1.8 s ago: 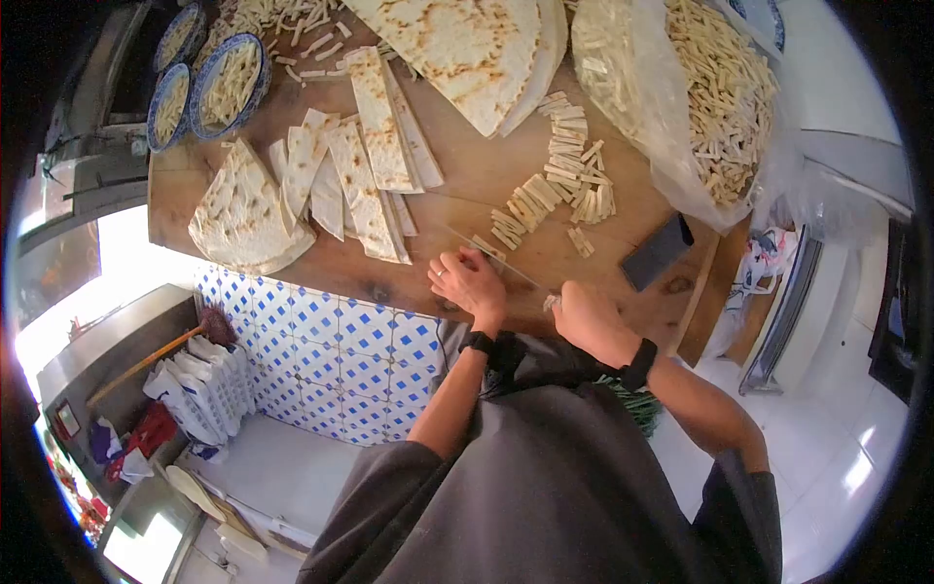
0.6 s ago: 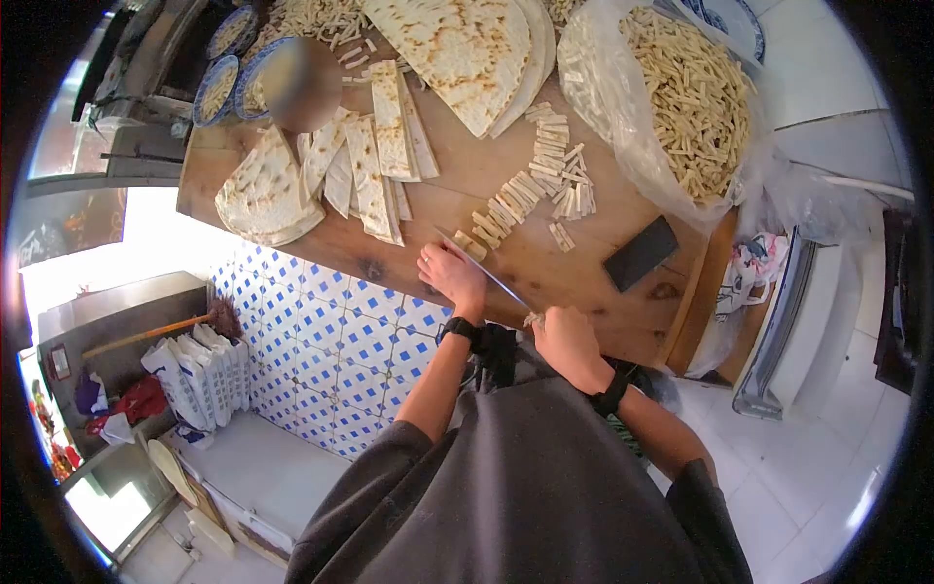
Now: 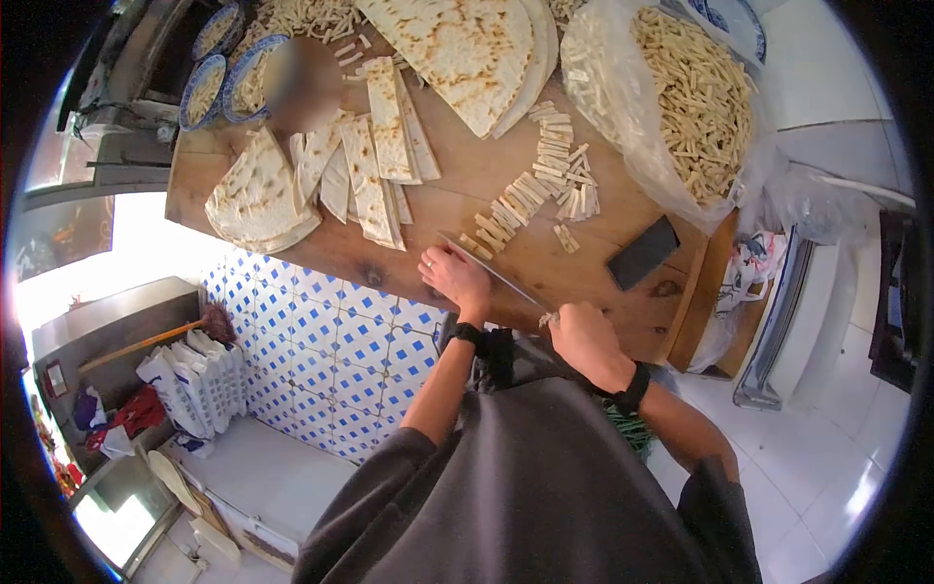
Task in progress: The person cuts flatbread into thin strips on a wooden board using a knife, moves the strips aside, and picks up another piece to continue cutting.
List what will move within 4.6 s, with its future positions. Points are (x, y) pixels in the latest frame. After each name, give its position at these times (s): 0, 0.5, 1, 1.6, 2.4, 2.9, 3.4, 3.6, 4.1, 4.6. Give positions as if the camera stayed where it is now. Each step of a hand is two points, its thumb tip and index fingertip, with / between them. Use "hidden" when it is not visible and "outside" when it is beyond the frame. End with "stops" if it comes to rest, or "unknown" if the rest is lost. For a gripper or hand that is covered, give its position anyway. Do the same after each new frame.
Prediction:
steel cleaver knife: (499, 277) (490, 263) (458, 244) (524, 255) (490, 280) (485, 274) (472, 260) (453, 241) (474, 252) (531, 263)
short stacked flatbread piece: hidden (464, 254) (461, 256) (469, 257) hidden hidden hidden (463, 259) (471, 258) (489, 248)
batch of thin cut flatbread strips: (540, 178) (540, 178) (540, 178) (550, 177) (549, 179) (549, 179) (549, 179) (549, 179) (549, 179) (564, 177)
left hand: (452, 244)/(445, 252) (454, 245)/(448, 253) (455, 248)/(450, 253) (450, 248)/(447, 254) (459, 249)/(448, 254) (459, 256)/(448, 256) (456, 253)/(449, 258) (456, 252)/(450, 258) (455, 248)/(447, 256) (477, 238)/(469, 246)
right hand: (553, 322)/(565, 329) (542, 301)/(553, 306) (506, 286)/(521, 291) (551, 301)/(569, 310) (536, 323)/(550, 329) (543, 322)/(550, 324) (528, 307)/(538, 311) (505, 287)/(514, 291) (515, 286)/(525, 290) (555, 301)/(568, 307)

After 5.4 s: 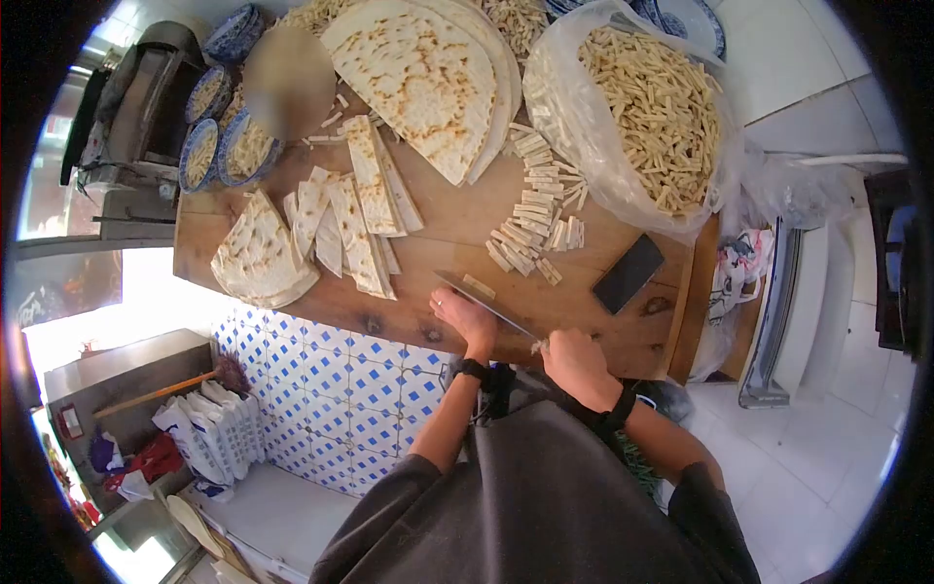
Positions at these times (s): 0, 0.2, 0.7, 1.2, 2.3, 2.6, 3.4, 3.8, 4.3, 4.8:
steel cleaver knife: (492, 310) (493, 307) (473, 288) (451, 275) (492, 315) (489, 313) (471, 295) (460, 283) (509, 308) (486, 317)
left hand: (472, 285)/(455, 289) (467, 285)/(455, 290) (464, 289)/(458, 292) (459, 287)/(456, 291) (476, 294)/(454, 290) (464, 295)/(451, 298) stops
right hand: (543, 349)/(557, 351) (546, 345)/(558, 347) (517, 328)/(532, 330) (499, 312)/(509, 315) (542, 357)/(553, 361) (544, 355)/(553, 360) (517, 329)/(533, 333) (503, 323)/(522, 324) (541, 349)/(559, 354) (535, 356)/(552, 362)

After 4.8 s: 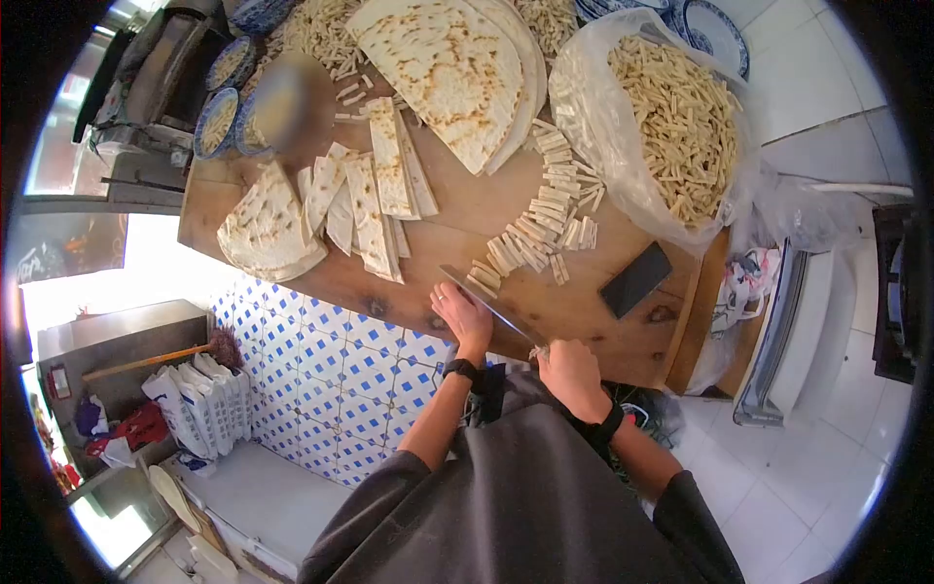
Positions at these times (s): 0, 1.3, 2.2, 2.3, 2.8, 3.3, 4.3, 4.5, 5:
steel cleaver knife: (493, 308) (488, 304) (467, 284) (477, 290) (493, 307) (487, 312) (488, 305) (480, 301) (464, 284)
right hand: (539, 352)/(555, 359) (533, 346)/(550, 351) (517, 327)/(520, 329) (527, 334)/(531, 336) (536, 355)/(548, 356) (535, 357)/(550, 356) (531, 341)/(551, 348) (527, 336)/(541, 340) (516, 328)/(526, 331)

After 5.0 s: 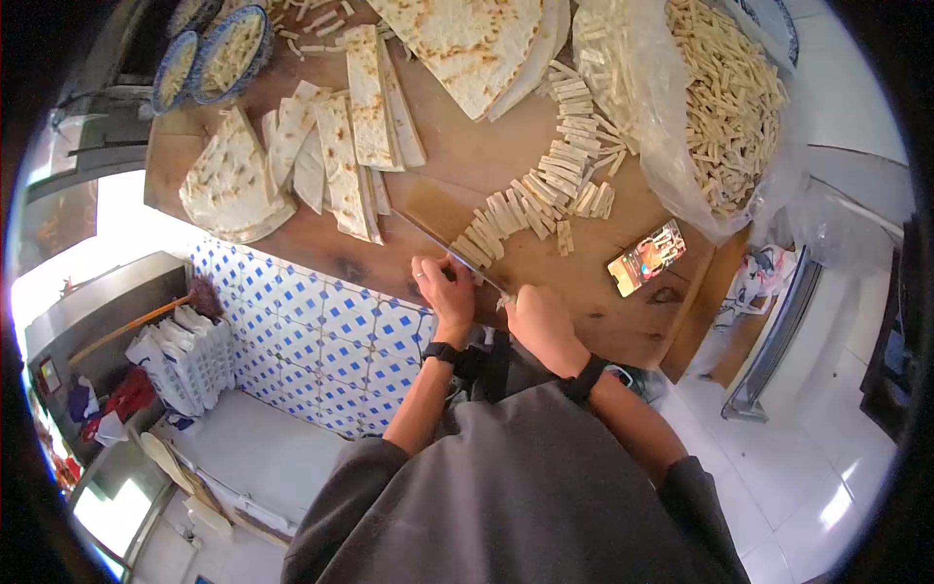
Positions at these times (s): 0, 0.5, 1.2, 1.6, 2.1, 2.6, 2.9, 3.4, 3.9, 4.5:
steel cleaver knife: (454, 248) (516, 275) (479, 290) (480, 286) (482, 275) (442, 238) (505, 284) (478, 285) (473, 293) (478, 295)
right hand: (511, 304)/(522, 307) (538, 320)/(555, 333) (529, 345)/(545, 345) (531, 341)/(547, 344) (518, 325)/(541, 334) (485, 294)/(512, 305) (538, 330)/(561, 346) (521, 340)/(537, 342) (525, 350)/(541, 348) (526, 350)/(542, 351)

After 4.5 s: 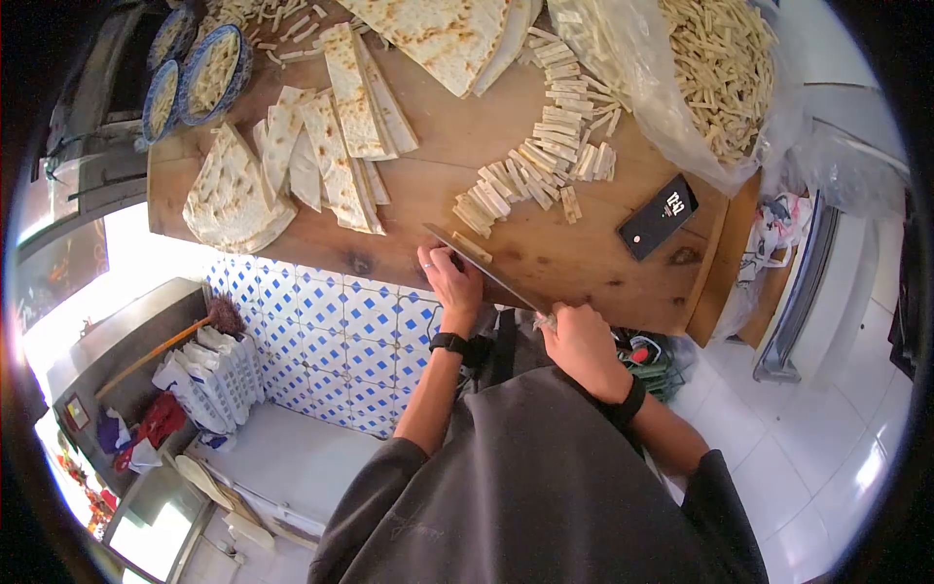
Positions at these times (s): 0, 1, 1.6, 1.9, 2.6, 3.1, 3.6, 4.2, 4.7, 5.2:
steel cleaver knife: (487, 273) (481, 259) (503, 268) (493, 258) (501, 278) (483, 272) (475, 270) (473, 268) (472, 266) (466, 261)
right hand: (543, 325)/(560, 325) (524, 302)/(544, 301) (539, 304)/(561, 314) (533, 297)/(557, 306) (528, 316)/(551, 325) (524, 319)/(544, 323) (526, 320)/(546, 318) (528, 317)/(546, 316) (531, 314)/(546, 313) (523, 306)/(541, 306)

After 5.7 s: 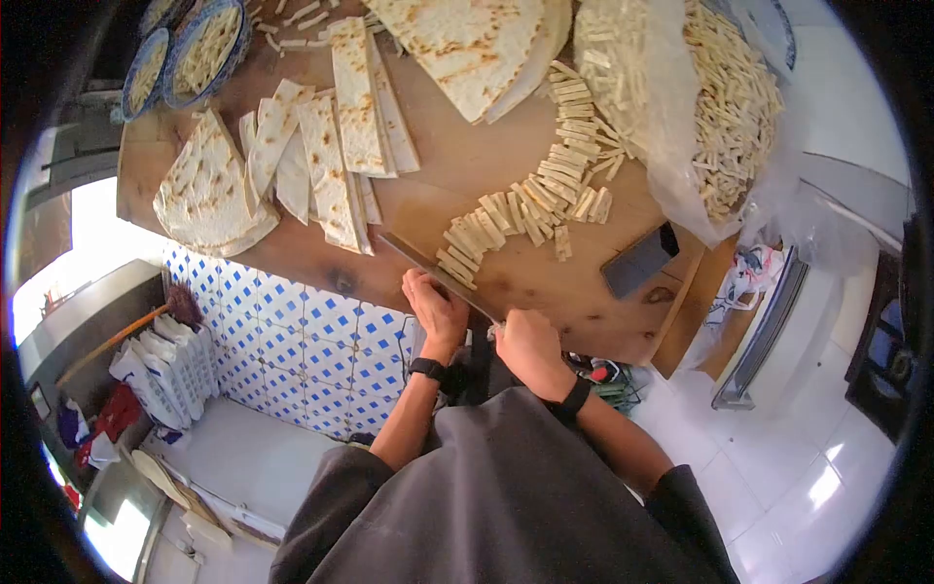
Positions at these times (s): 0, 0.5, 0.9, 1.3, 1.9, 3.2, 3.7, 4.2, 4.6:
steel cleaver knife: (442, 277) (467, 287) (517, 242) (623, 297) (650, 323) (573, 330) (527, 215) (511, 213) (514, 262)
batch of thin cut flatbread strips: (552, 185) (552, 185) (558, 187) (556, 173) (575, 146) stops
long stacked flatbread piece: (369, 101) (369, 101) (369, 101) (369, 101) (369, 101) (383, 114) (432, 253) (433, 251) (427, 275)
left hand: (451, 276)/(438, 279) (440, 276)/(437, 280) (469, 279)/(449, 265) (589, 267)/(547, 210) (589, 208)/(564, 128) (396, 154)/(366, 124) (449, 299)/(401, 250) (455, 267)/(423, 237) (465, 263)/(442, 235)
right hand: (502, 326)/(512, 329) (513, 329)/(524, 330) (550, 300)/(566, 316) (626, 367)/(630, 381) (646, 384)/(643, 392) (561, 394)/(568, 396) (547, 277)/(565, 291) (540, 261)/(554, 261) (550, 296)/(565, 293)

